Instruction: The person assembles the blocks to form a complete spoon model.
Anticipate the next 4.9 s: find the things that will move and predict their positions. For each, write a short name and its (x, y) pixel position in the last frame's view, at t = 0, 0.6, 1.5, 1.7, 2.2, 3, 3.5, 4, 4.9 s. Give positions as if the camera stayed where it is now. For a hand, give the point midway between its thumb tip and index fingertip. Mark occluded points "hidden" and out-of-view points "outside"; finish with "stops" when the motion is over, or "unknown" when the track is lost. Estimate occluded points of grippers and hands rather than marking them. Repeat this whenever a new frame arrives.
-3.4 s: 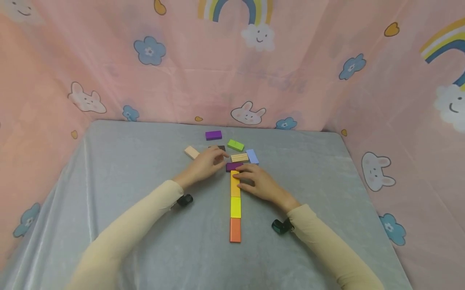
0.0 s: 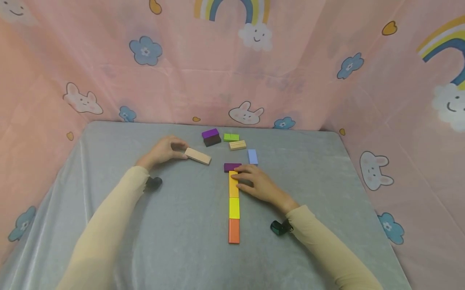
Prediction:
long plain wooden block: (198, 155) (226, 153) (232, 158) stops
left hand: (196, 152) (222, 152) (229, 158) (230, 159) (229, 161) (229, 162) (229, 161) (227, 158) (223, 142)

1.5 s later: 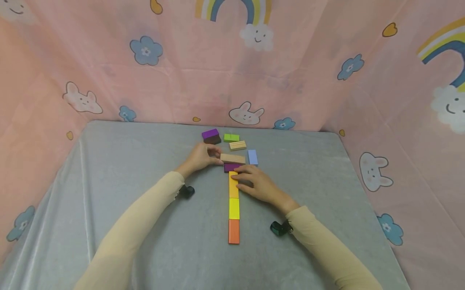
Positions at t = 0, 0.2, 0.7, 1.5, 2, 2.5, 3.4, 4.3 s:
left hand: (230, 158) (230, 159) (229, 161) (229, 162) (229, 162) (228, 158) (223, 142) (220, 142)

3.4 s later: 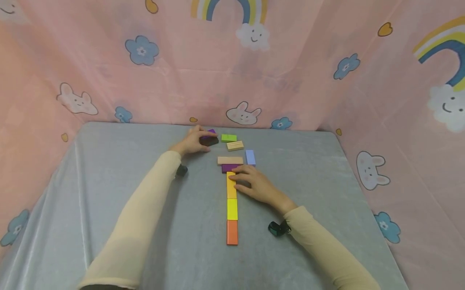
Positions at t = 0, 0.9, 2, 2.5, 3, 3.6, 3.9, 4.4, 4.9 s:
dark brown block: (209, 141) (210, 143) (214, 146) (215, 149) stops

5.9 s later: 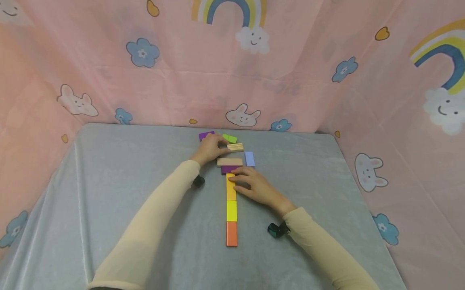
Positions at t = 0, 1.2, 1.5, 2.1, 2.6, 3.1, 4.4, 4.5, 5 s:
left hand: (236, 147) (232, 153) (231, 153) (230, 155) (232, 153) (233, 153) (253, 148) (255, 149) (257, 152)

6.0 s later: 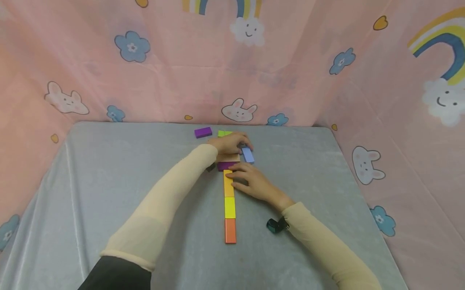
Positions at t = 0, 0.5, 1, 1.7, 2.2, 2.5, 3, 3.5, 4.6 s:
light blue block: (248, 155) (250, 154) (252, 147) (232, 137) (226, 141) stops
left hand: (254, 151) (254, 150) (253, 143) (234, 137) (228, 142) stops

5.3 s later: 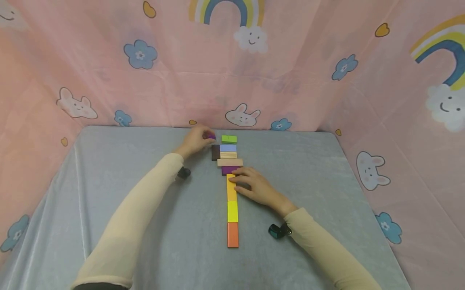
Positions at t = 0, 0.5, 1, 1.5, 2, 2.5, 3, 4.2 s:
bright purple block: (209, 136) (206, 136) (208, 138) (208, 139) (209, 140) (208, 139) (209, 135) (240, 150)
left hand: (221, 138) (212, 137) (214, 140) (215, 139) (215, 140) (214, 138) (217, 135) (246, 149)

